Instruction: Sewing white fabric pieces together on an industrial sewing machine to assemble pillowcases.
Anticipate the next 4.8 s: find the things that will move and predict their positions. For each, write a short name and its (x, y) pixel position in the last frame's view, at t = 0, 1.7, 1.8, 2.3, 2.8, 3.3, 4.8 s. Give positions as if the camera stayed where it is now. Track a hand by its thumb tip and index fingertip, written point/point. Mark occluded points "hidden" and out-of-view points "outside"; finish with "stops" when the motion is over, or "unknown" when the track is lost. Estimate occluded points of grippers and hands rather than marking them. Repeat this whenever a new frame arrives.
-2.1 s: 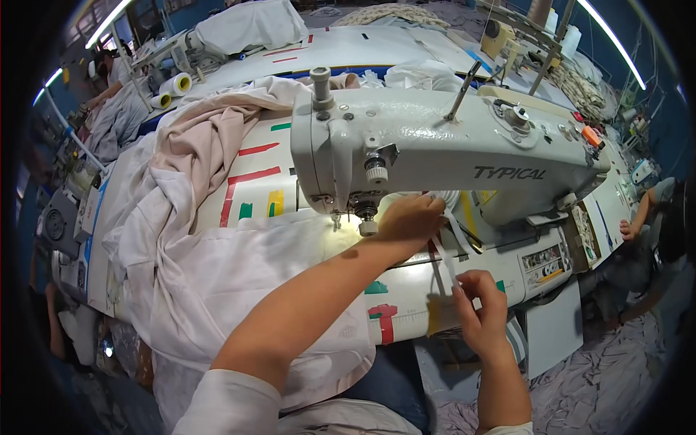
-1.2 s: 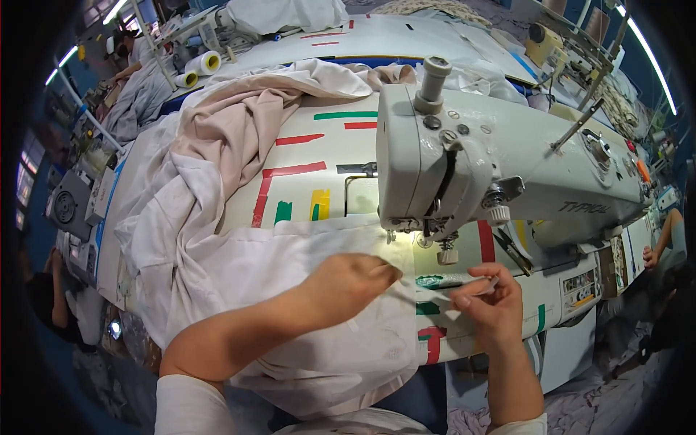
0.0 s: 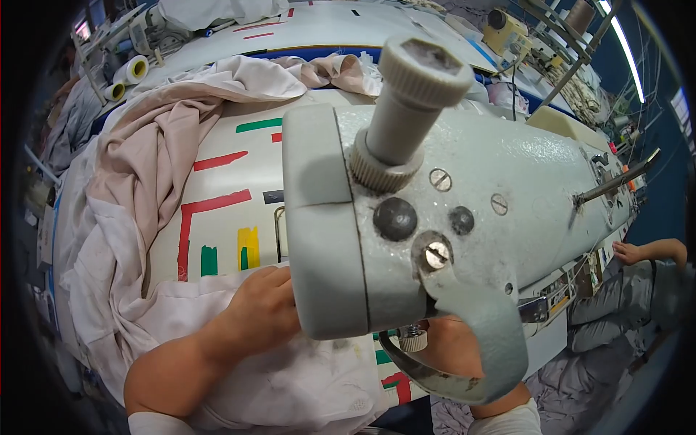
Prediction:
large white and pink fabric piece: (207, 304) (183, 318) (184, 317) (185, 306) (206, 309) (202, 324) (172, 354)
left hand: (304, 309)/(312, 302) (332, 355)/(349, 309) (331, 356)/(349, 310) (322, 342)/(339, 310) (305, 429)/(303, 421) outside unknown
right hand: (418, 319)/(415, 296) (408, 275)/(413, 240) (407, 277)/(419, 236) (412, 297)/(415, 275) outside outside unknown

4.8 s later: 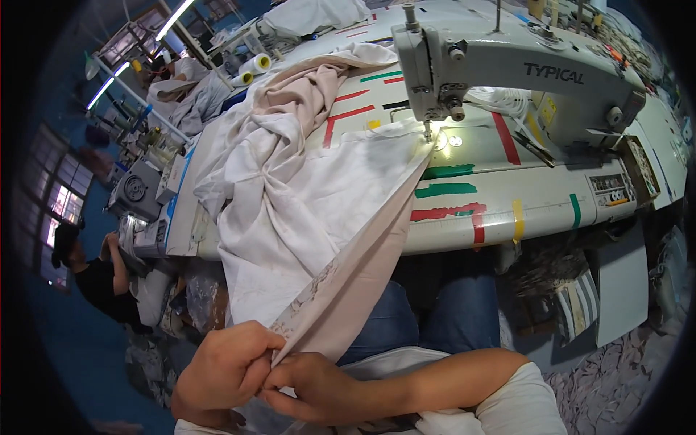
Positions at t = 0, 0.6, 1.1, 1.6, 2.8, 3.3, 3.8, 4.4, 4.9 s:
large white and pink fabric piece: (304, 196) (280, 197) (269, 200) (321, 184) (354, 133) (290, 153) (323, 140) (349, 106) (335, 95)
left hand: (270, 348)/(285, 341) (265, 317)/(248, 319) (282, 366)/(269, 369) (404, 130)/(403, 118) (397, 71)/(394, 67) (223, 211)/(209, 199) (251, 80)/(259, 82) (263, 125)/(255, 117) (174, 115)/(180, 108)
right hand: (268, 394)/(275, 392) (292, 378)/(283, 366) (358, 291)/(333, 269) (437, 331)/(434, 326) (424, 214)/(417, 204) (418, 261)/(406, 246) (425, 297)/(423, 290) (419, 273)/(416, 266) (414, 279)/(415, 274)

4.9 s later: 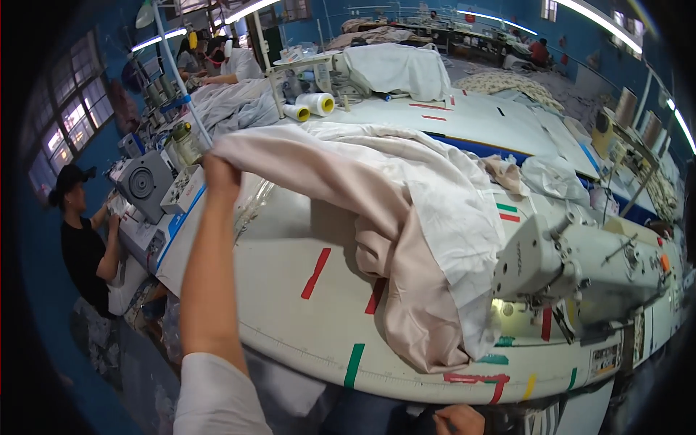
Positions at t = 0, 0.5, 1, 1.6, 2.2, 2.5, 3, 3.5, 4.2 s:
large white and pink fabric piece: (413, 207) (282, 381) (384, 327) (350, 312) (342, 339) (362, 333) (369, 327) (371, 322) (357, 335)
left hand: (223, 140)/(233, 135) (168, 408)/(179, 374) (367, 345)/(355, 308) (353, 399)/(353, 389) outside (378, 410)/(368, 385) (278, 256)/(277, 246) (427, 430)/(428, 418) outside
right hand: (438, 418)/(440, 415) (386, 431)/(374, 414) outside/(402, 434) (410, 433)/(412, 424) outside (406, 430)/(417, 419) outside/(416, 422) (433, 422)/(427, 423) (434, 434)/(430, 431)

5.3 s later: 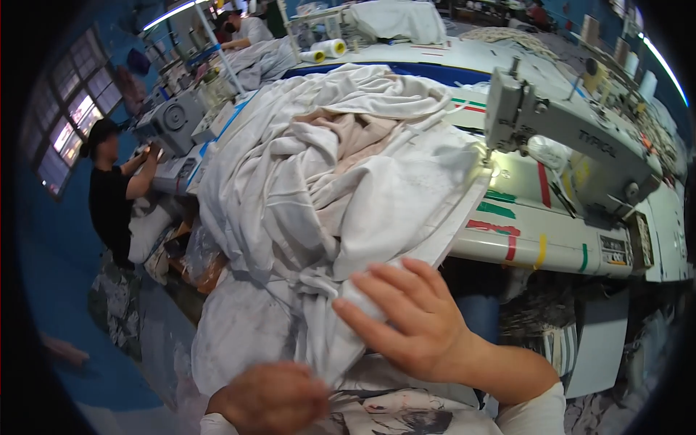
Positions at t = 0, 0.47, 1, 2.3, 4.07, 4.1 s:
large white and pink fabric piece: (343, 190) (382, 209) (390, 180) (414, 142) (359, 182) (355, 184)
left hand: (331, 403)/(328, 399) (343, 362)/(351, 349) (376, 206)/(366, 186) (402, 146)/(394, 139) (373, 299)/(367, 284) (371, 295)/(365, 280)
right hand: (372, 327)/(353, 303) (437, 368)/(427, 355) (441, 364)/(430, 365) (474, 245)/(463, 240) (463, 239)/(467, 235) (464, 239)/(468, 235)

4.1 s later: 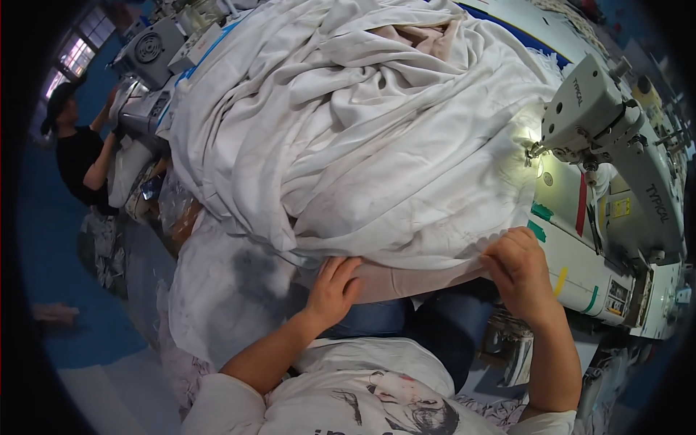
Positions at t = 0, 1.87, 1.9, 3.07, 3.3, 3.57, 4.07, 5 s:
large white and pink fabric piece: (359, 147) (348, 128) (347, 126) (390, 141) (397, 137) (395, 128) (404, 130) (382, 118)
left hand: (360, 282)/(355, 265) (238, 298)/(224, 305) (239, 296)/(224, 303) (415, 90)/(404, 79) (426, 73)/(415, 64) (432, 57)/(422, 47) (441, 44)/(428, 38) (401, 55)/(397, 46)
right hand: (485, 259)/(493, 257) (495, 301)/(507, 296) (492, 304)/(505, 299) (430, 357)/(426, 350) (446, 340)/(441, 334) (464, 318)/(458, 311) (504, 268)/(495, 253) (510, 232)/(507, 213)

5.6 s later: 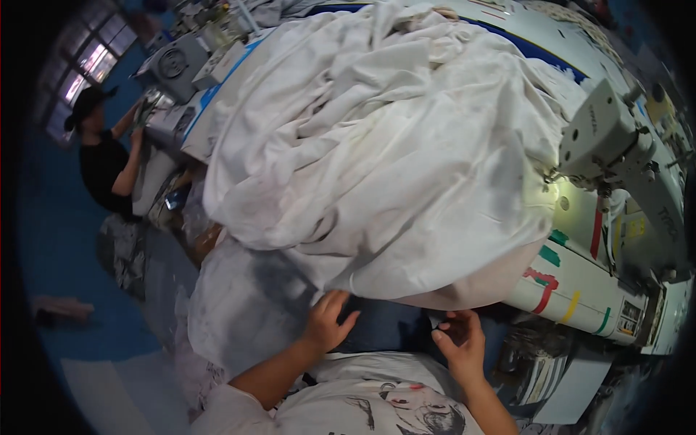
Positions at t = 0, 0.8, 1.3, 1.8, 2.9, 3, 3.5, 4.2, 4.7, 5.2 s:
large white and pink fabric piece: (386, 163) (401, 82) (387, 92) (418, 108) (406, 117) (411, 116) (405, 117) (415, 121) stops
left hand: (355, 310)/(345, 288) (458, 141)/(467, 92) (235, 145)/(234, 131) (393, 246)/(411, 227) (305, 195)/(305, 191) (303, 175)/(305, 181) (311, 154)/(307, 164) (306, 152)/(299, 164) (301, 152)/(294, 167) (265, 184)/(263, 175)
right hand: (439, 331)/(454, 309) (522, 267)/(521, 246) (445, 287)/(447, 266) (414, 258)/(416, 228) (476, 218)/(473, 221) (486, 209)/(480, 216) (469, 225)/(468, 192) (467, 222)/(449, 196) (467, 223)/(459, 205) (492, 233)/(497, 232)

